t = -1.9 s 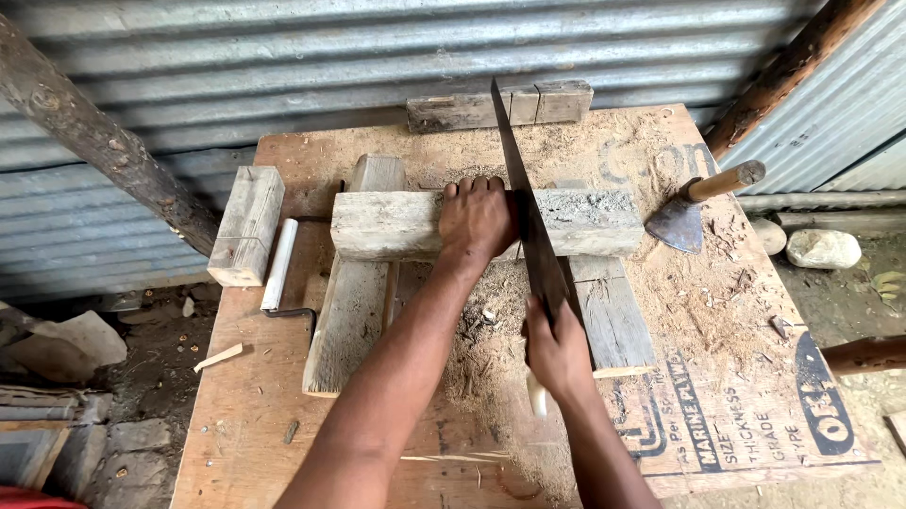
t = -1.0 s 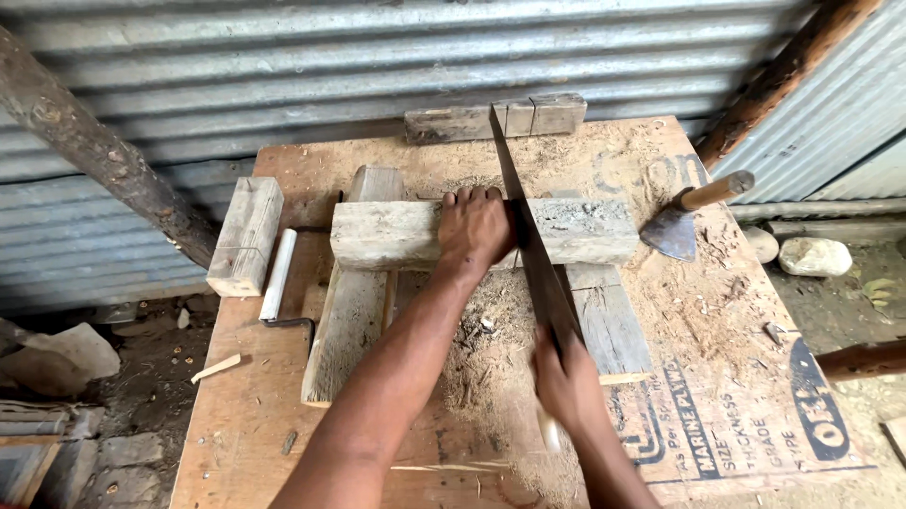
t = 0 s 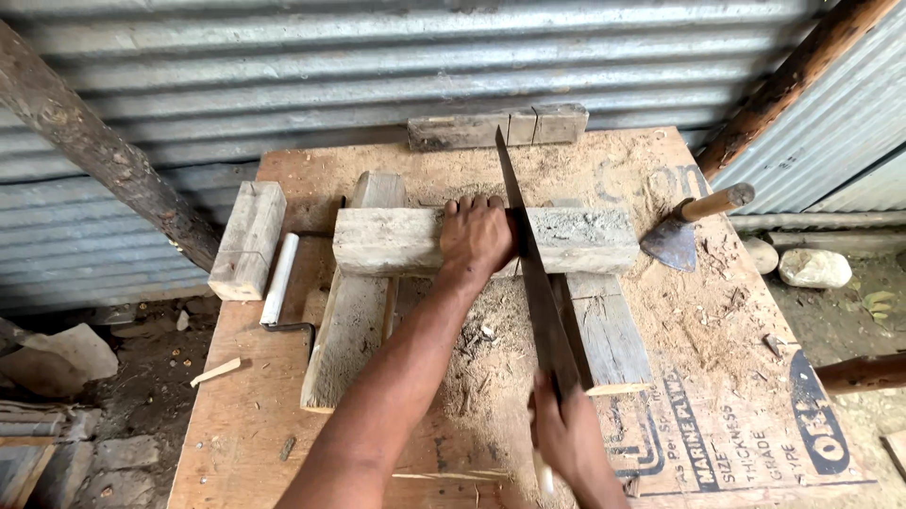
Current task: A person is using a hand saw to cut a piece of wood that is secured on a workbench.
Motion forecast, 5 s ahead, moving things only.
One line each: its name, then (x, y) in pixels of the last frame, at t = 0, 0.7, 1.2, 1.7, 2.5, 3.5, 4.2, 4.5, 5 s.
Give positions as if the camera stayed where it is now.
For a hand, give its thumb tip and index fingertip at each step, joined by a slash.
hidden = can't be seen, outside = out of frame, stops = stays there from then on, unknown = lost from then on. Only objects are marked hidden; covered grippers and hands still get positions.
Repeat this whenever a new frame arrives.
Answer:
hand saw with dark blade and white handle: (542, 308) (536, 270) (534, 267) (542, 268) (542, 309) (533, 271) (543, 294) (531, 247) (532, 246)
right hand: (542, 375)/(526, 409) (526, 317)/(517, 333) (527, 307)/(521, 322) (534, 304)/(536, 340) (542, 381)/(538, 430) (522, 319)/(513, 347) (546, 371)/(533, 396) (514, 290)/(514, 306) (527, 291)/(521, 322)

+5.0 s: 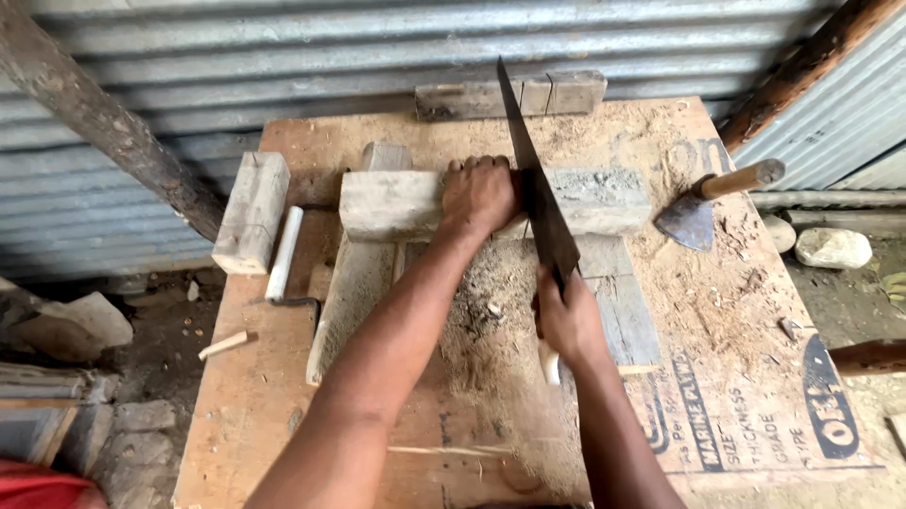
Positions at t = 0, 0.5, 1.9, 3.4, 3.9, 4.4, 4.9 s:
hand saw with dark blade and white handle: (546, 225) (553, 235) (556, 266) (558, 276) stops
right hand: (540, 271)/(532, 303) (548, 279)/(540, 311) (555, 342)/(544, 376) (552, 367)/(543, 395) (556, 368)/(542, 402) (553, 353)/(547, 394) (553, 349)/(543, 393)

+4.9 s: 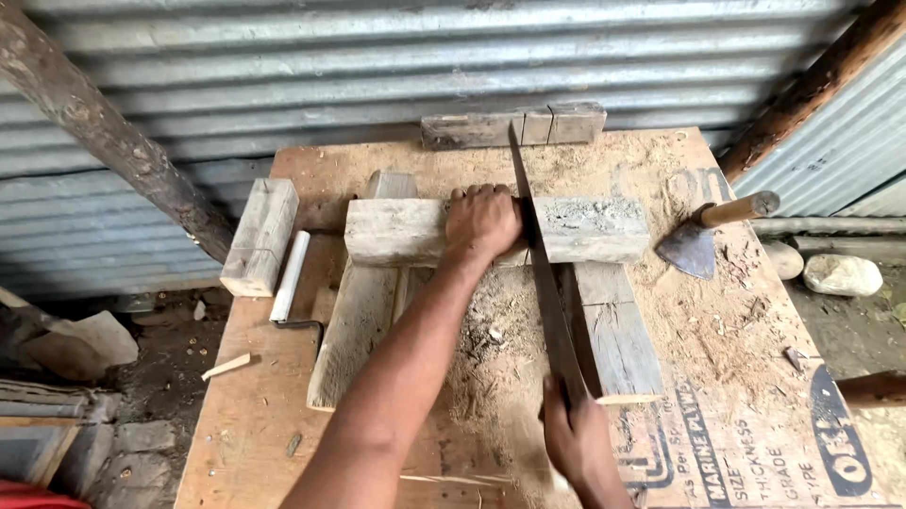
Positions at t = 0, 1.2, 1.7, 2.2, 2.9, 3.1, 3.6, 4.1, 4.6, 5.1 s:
hand saw with dark blade and white handle: (551, 305) (556, 288) (557, 292) (560, 303) (553, 282) (548, 269) (554, 307) (553, 309) (549, 286) (543, 284)
long weathered wooden beam: (495, 230) (496, 230) (496, 230) (496, 230) (493, 230) (496, 238) (502, 263) (496, 254) (493, 230) (495, 231)
left hand: (507, 209)/(503, 215) (507, 210)/(501, 209) (509, 208)/(502, 209) (511, 205)/(503, 216) (501, 207)/(499, 206) (516, 228)/(505, 215) (499, 296)/(508, 241) (527, 284)/(487, 235) (509, 222)/(491, 212) (493, 223)/(491, 211)
right hand: (551, 376)/(541, 420) (559, 360)/(543, 393) (561, 370)/(545, 396) (564, 379)/(559, 426) (551, 344)/(548, 388) (540, 328)/(532, 363) (553, 393)/(544, 429) (553, 385)/(538, 419) (547, 355)/(534, 393) (551, 357)/(546, 333)

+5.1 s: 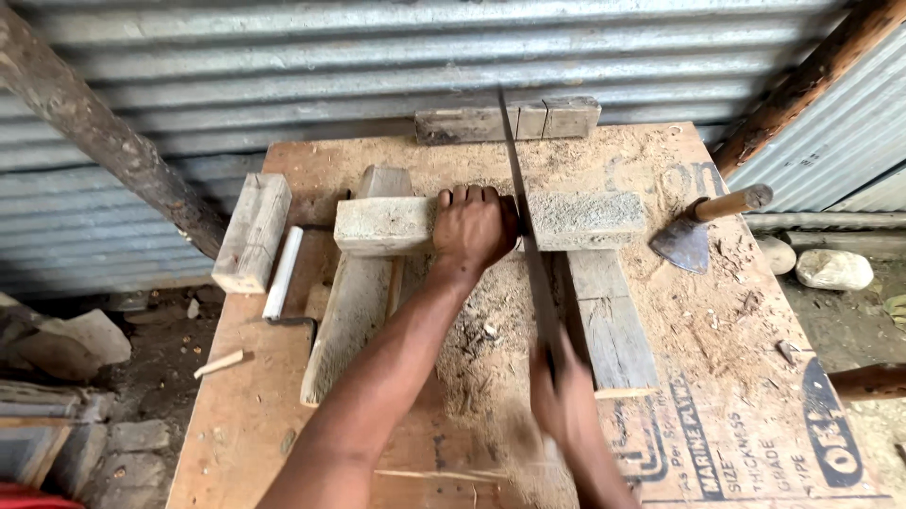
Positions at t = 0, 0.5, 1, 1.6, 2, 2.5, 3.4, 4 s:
hand saw with dark blade and white handle: (538, 276) (538, 252) (536, 247) (553, 281) (531, 265) (536, 290) (539, 312) (539, 306)
left hand: (488, 215)/(486, 203) (488, 211)/(483, 199) (497, 214)/(486, 205) (504, 209)/(490, 199) (512, 212)/(489, 198) (489, 206)/(486, 199) stops
right hand: (546, 349)/(540, 326) (535, 309)/(532, 349) (527, 308)/(522, 333) (542, 369)/(521, 375) (521, 335)/(503, 341) (530, 374)/(514, 404) (535, 402)/(530, 443) (535, 395)/(546, 375)

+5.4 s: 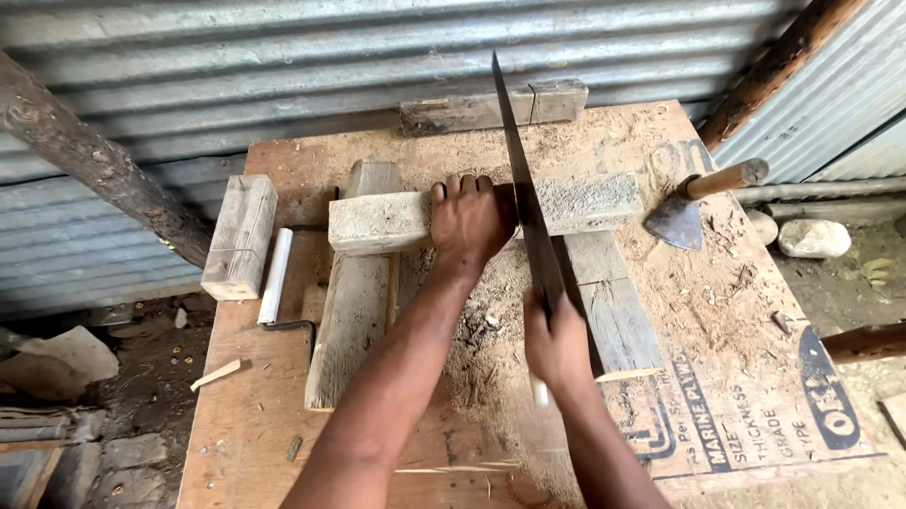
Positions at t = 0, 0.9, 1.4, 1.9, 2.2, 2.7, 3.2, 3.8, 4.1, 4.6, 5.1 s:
hand saw with dark blade and white handle: (537, 240) (551, 296) (554, 307) (553, 290) (536, 238) (546, 259) (546, 273) (536, 240) (550, 297) (557, 303) (551, 285)
left hand: (505, 205)/(482, 188) (490, 198)/(481, 190) (493, 194)/(480, 189) (486, 195)/(478, 198) (476, 200)/(478, 192) (493, 203)/(483, 198) (484, 197)/(478, 193) (495, 210)/(480, 191) (492, 196)/(482, 183) (490, 189)/(479, 193) (489, 198)/(481, 195)
right hand: (531, 292)/(526, 316) (555, 388)/(561, 439) (557, 406)/(559, 456) (559, 383)/(558, 428) (529, 293)/(530, 318) (543, 322)/(538, 357) (539, 346)/(548, 391) (528, 290)/(526, 314) (553, 387)/(563, 443) (559, 395)/(565, 446) (546, 378)/(541, 419)

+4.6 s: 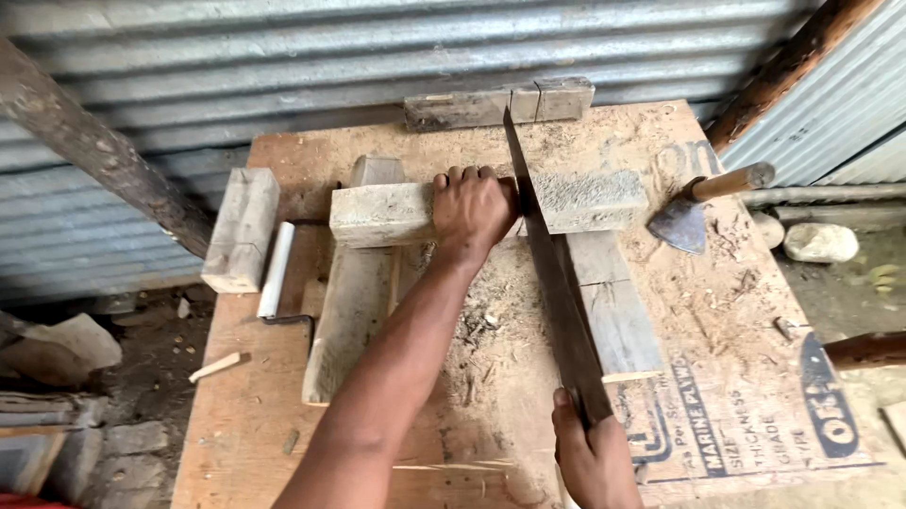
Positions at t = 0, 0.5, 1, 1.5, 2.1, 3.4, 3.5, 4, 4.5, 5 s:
hand saw with dark blade and white handle: (561, 301) (554, 283) (547, 273) (542, 231) (532, 228) (546, 263) (553, 301) (557, 276) (553, 260) (547, 251)
left hand: (495, 185)/(483, 189) (494, 194)/(485, 191) (488, 193)/(487, 192) (492, 199)/(487, 191) (517, 192)/(492, 191) (509, 203)/(492, 191) (490, 198)/(491, 207) (489, 197)/(492, 207) (486, 197)/(490, 209) (496, 212)/(491, 199)
right hand: (560, 393)/(565, 445) (548, 376)/(542, 417) (534, 357)/(535, 345) (527, 294)/(523, 323) (523, 290)/(526, 269) (537, 326)/(537, 335) (548, 390)/(534, 390) (546, 354)/(532, 354) (548, 326)/(532, 338) (540, 310)/(526, 325)

